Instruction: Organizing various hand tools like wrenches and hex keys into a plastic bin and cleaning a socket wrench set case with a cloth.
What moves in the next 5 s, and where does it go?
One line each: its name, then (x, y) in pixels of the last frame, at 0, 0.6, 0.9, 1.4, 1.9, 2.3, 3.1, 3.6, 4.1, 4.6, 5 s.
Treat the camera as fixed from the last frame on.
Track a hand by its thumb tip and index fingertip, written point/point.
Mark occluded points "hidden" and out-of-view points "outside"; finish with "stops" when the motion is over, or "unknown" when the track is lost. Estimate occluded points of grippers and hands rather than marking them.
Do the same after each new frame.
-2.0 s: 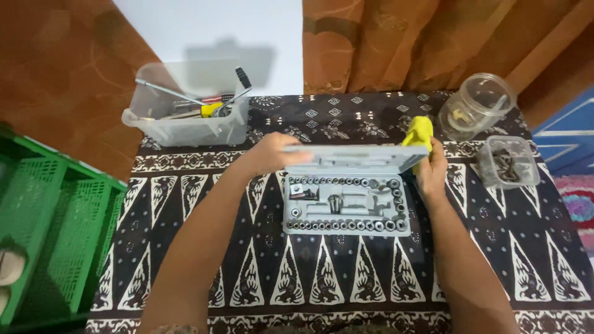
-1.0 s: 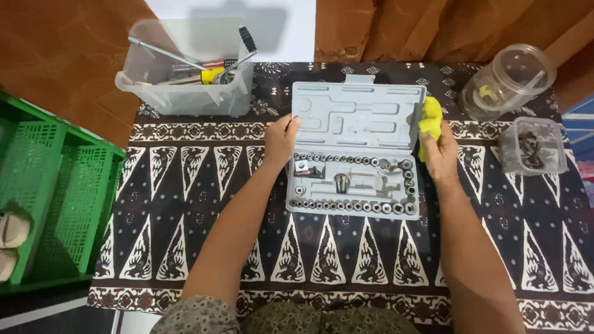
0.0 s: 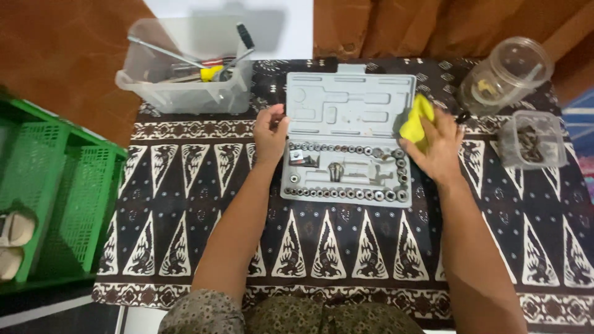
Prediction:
yellow cloth with black trim: (418, 121) (403, 126) (365, 148) (381, 132) (375, 131) (385, 149) (388, 149) (392, 127) (388, 148) (441, 108) (429, 114)
left hand: (287, 118)/(282, 108) (310, 135)/(310, 114) (346, 153)/(346, 124) (351, 161)/(344, 122) (331, 130)/(335, 125) (360, 167)/(355, 119) (394, 150)/(399, 116) (389, 120)/(387, 102) (383, 132)/(397, 113) (376, 155)/(391, 144) (377, 153)/(385, 151)
right hand: (404, 142)/(423, 118) (425, 130)/(420, 118) (392, 142)/(377, 124) (398, 122)/(391, 113) (407, 134)/(404, 118) (425, 133)/(413, 124) (386, 147)/(405, 117) (377, 147)/(404, 100) (394, 170)/(400, 121) (454, 104)/(461, 88) (448, 106)/(456, 90)

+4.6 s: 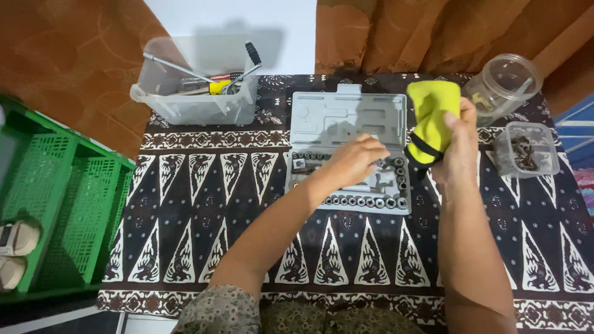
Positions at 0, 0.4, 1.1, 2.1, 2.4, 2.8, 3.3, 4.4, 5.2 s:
yellow cloth with black trim: (432, 119) (422, 124) (386, 129) (362, 138) (368, 136) (370, 148) (368, 149) (382, 130) (363, 136)
small chrome socket: (380, 163) (370, 155) (351, 140) hidden hidden (351, 145) (349, 151) (356, 148) (358, 150)
left hand: (374, 165)/(388, 153) (375, 163)/(383, 161) (352, 151)/(351, 132) (355, 152)/(353, 136) (355, 151)/(354, 138) (354, 152)/(351, 137) (344, 146)/(348, 134) (356, 155)/(340, 118) (354, 155)/(336, 112)
right hand: (444, 115)/(450, 100) (439, 116)/(446, 102) (380, 138)/(389, 113) (355, 151)/(363, 131) (359, 147)/(368, 128) (365, 145)/(370, 129) (363, 146)/(367, 130) (374, 141)/(378, 124) (359, 151)/(360, 133)

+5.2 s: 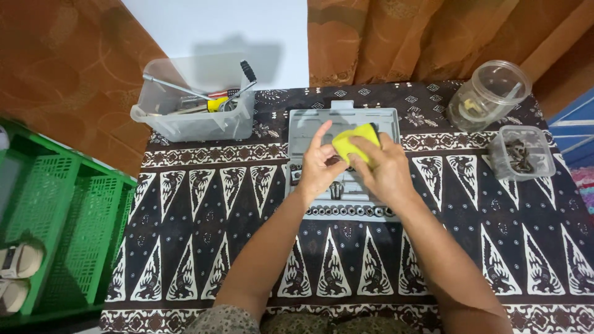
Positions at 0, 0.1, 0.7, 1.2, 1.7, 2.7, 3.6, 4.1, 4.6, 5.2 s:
yellow cloth with black trim: (356, 143) (369, 137) (371, 147) (368, 137) (364, 138) (365, 151) (373, 139) (370, 141) (368, 142) (360, 141)
small chrome socket: (352, 157) (353, 157) (352, 157) (354, 158) (353, 158) (341, 144) (348, 142) (347, 146) (344, 147) (344, 151)
left hand: (349, 162)/(329, 121) (351, 163)/(330, 122) (351, 163)/(333, 122) (352, 164)/(333, 124) (351, 166)/(330, 123) (342, 152)/(339, 139) (340, 149)/(341, 135) (342, 151)/(343, 137) (343, 154)/(344, 141) (346, 156)/(335, 129)
right hand: (353, 158)/(353, 140) (364, 149)/(367, 131) (366, 150)/(367, 133) (363, 150)/(365, 132) (361, 152)/(360, 135) (366, 143)/(363, 131) (368, 144)/(375, 125) (365, 144)/(371, 126) (365, 146)/(370, 128) (358, 155)/(359, 135)

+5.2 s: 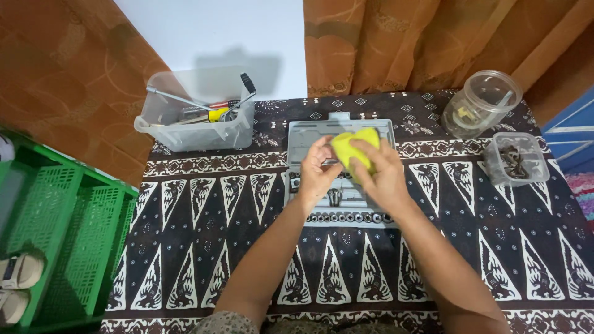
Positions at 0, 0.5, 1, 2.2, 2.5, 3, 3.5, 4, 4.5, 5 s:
yellow cloth with black trim: (355, 148) (358, 145) (360, 144) (419, 125) (420, 125) (419, 125) (416, 124) (399, 131) (356, 146) (371, 143)
small chrome socket: (341, 159) (341, 162) (346, 161) (369, 175) (371, 174) (371, 175) (371, 175) (371, 175) hidden hidden
small chrome socket: hidden hidden hidden hidden hidden (363, 174) (359, 164) (356, 153) (352, 152) (348, 152)
left hand: (343, 163)/(332, 137) (344, 166)/(332, 136) (344, 166)/(341, 158) (371, 178)/(372, 178) (369, 177)/(369, 178) (360, 179)/(366, 171) (359, 177)/(362, 170) (350, 155)/(356, 146) (346, 159)/(349, 146) (345, 156)/(347, 143)
right hand: (354, 162)/(354, 142) (357, 158)/(358, 139) (358, 155)/(358, 136) (414, 128)/(422, 110) (414, 128)/(421, 110) (413, 128)/(421, 109) (411, 128)/(419, 110) (395, 138)/(401, 120) (348, 161)/(352, 143) (365, 149)/(371, 133)

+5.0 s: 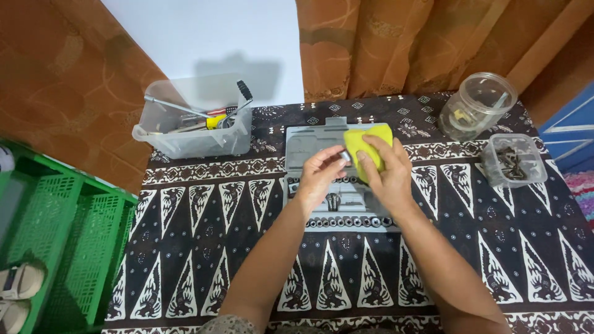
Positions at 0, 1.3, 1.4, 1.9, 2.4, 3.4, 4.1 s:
yellow cloth with black trim: (367, 148) (355, 151) (358, 151) (354, 151) (357, 153) (362, 164) (369, 150)
right hand: (362, 154)/(367, 138) (350, 164)/(353, 147) (352, 162)/(357, 146) (349, 165)/(354, 147) (352, 163)/(357, 146) (361, 157)/(359, 146) (364, 157)/(367, 139)

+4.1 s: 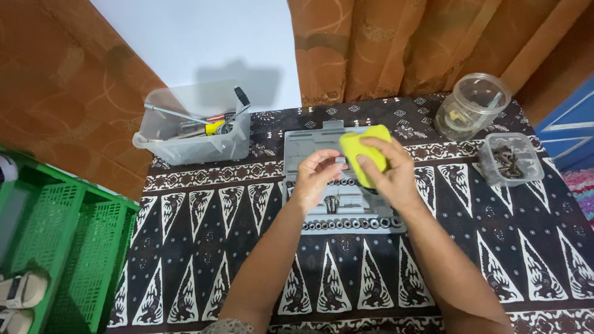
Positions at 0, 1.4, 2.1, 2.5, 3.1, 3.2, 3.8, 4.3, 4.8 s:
yellow cloth with black trim: (365, 152) (359, 154) (356, 155) (353, 157) (349, 162) (352, 162) (354, 163) (357, 161) (362, 153)
right hand: (361, 159)/(363, 141) (356, 159)/(357, 143) (354, 159)/(356, 144) (351, 161)/(352, 146) (346, 163)/(347, 148) (351, 160)/(349, 148) (355, 155)/(352, 145) (355, 156)/(355, 145) (357, 158)/(361, 142)

